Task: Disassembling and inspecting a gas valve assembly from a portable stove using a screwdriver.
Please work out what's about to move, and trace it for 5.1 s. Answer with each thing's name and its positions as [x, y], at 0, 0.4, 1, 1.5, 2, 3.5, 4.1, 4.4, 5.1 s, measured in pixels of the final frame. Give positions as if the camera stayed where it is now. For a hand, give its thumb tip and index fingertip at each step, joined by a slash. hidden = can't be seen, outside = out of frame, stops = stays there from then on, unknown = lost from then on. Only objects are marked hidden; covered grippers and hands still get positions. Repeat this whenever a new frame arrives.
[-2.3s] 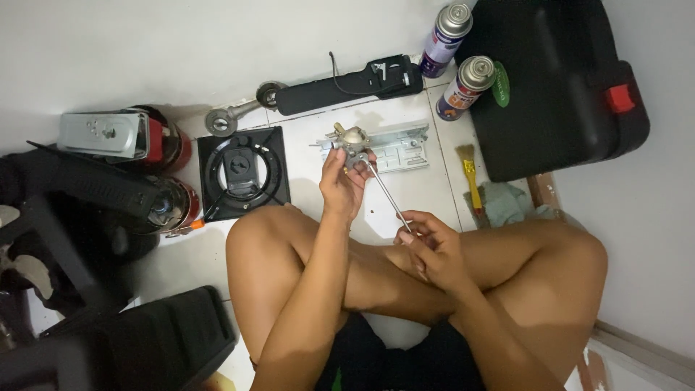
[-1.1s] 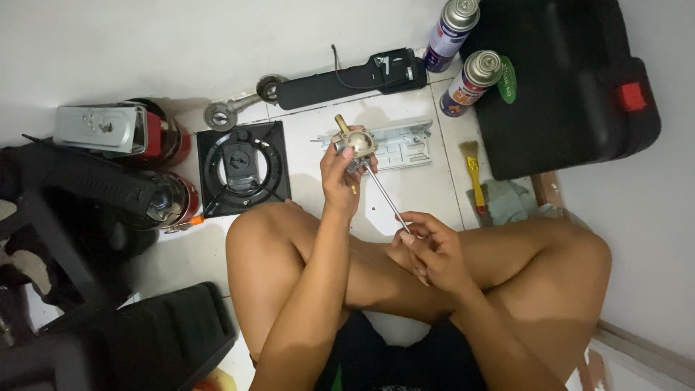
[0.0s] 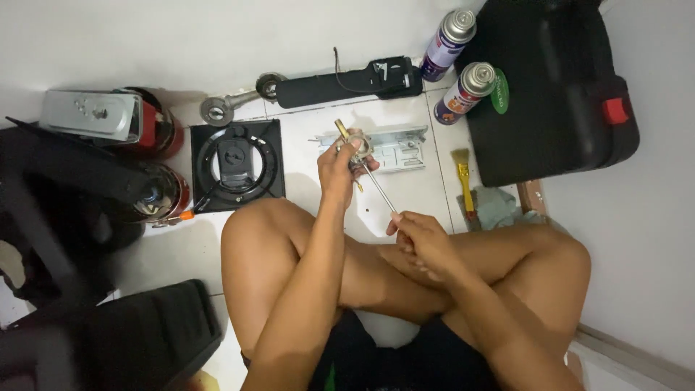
red-handled screwdriver: [395, 214] [399, 223] [400, 203] [397, 228] [399, 214] [406, 212] stops
right hand: [396, 215]/[391, 234] [413, 227]/[398, 241] [399, 204]/[408, 215] [418, 226]/[392, 247] [417, 214]/[396, 230] [420, 223]/[413, 233] [404, 232]/[420, 231] [416, 222]/[413, 234] [404, 230]/[418, 229]

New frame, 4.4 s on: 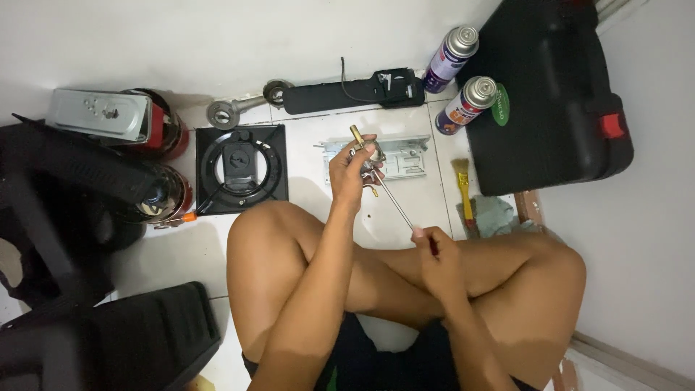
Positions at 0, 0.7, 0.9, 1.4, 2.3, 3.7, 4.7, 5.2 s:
metal gas valve assembly: [368, 154] [368, 154] [368, 154] [367, 154] [379, 149] stops
red-handled screwdriver: [407, 219] [407, 220] [406, 220] [404, 224] [415, 219] [428, 221] [386, 226] [388, 227]
left hand: [370, 145]/[371, 137] [371, 146]/[373, 137] [371, 144]/[372, 137] [371, 144]/[372, 136] [380, 165]/[384, 134] [391, 162]/[386, 139] stops
right hand: [418, 229]/[413, 241] [406, 236]/[419, 236] [415, 236]/[415, 238] [406, 240]/[412, 239] [431, 233]/[414, 237] [432, 233]/[436, 231] [397, 234]/[396, 228] [404, 188]/[404, 186]

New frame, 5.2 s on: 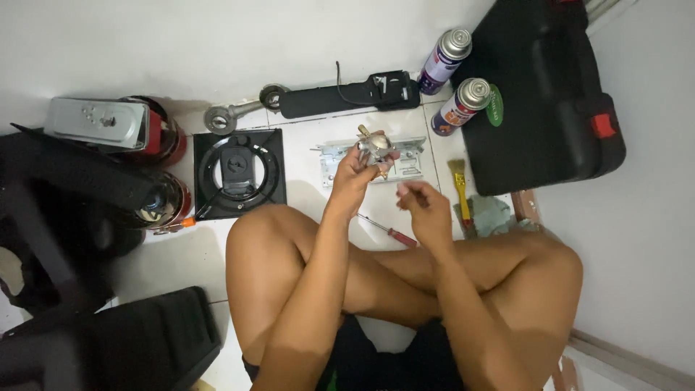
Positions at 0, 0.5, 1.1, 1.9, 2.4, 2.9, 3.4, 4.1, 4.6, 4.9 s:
metal gas valve assembly: [377, 148] [380, 150] [344, 141] [353, 140] [352, 140] [357, 151] [356, 156] [361, 158] [360, 157] [357, 154]
red-handled screwdriver: [389, 230] [389, 230] [389, 230] [389, 230] [389, 230] [385, 226] [415, 231] [389, 236] stops
left hand: [385, 165]/[379, 136] [389, 170]/[386, 138] [341, 136]/[345, 129] [355, 138]/[356, 127] [352, 136]/[356, 127] [346, 139]/[359, 141] [348, 142]/[357, 140] [353, 151]/[371, 142] [357, 148]/[369, 140] [352, 145]/[366, 138]
right hand: [401, 189]/[400, 187] [391, 178]/[389, 176] [406, 178]/[406, 178] [391, 169]/[390, 168] [399, 176]/[397, 175] [394, 238]/[401, 232] [426, 245]/[423, 241] [398, 262]/[388, 250] stops

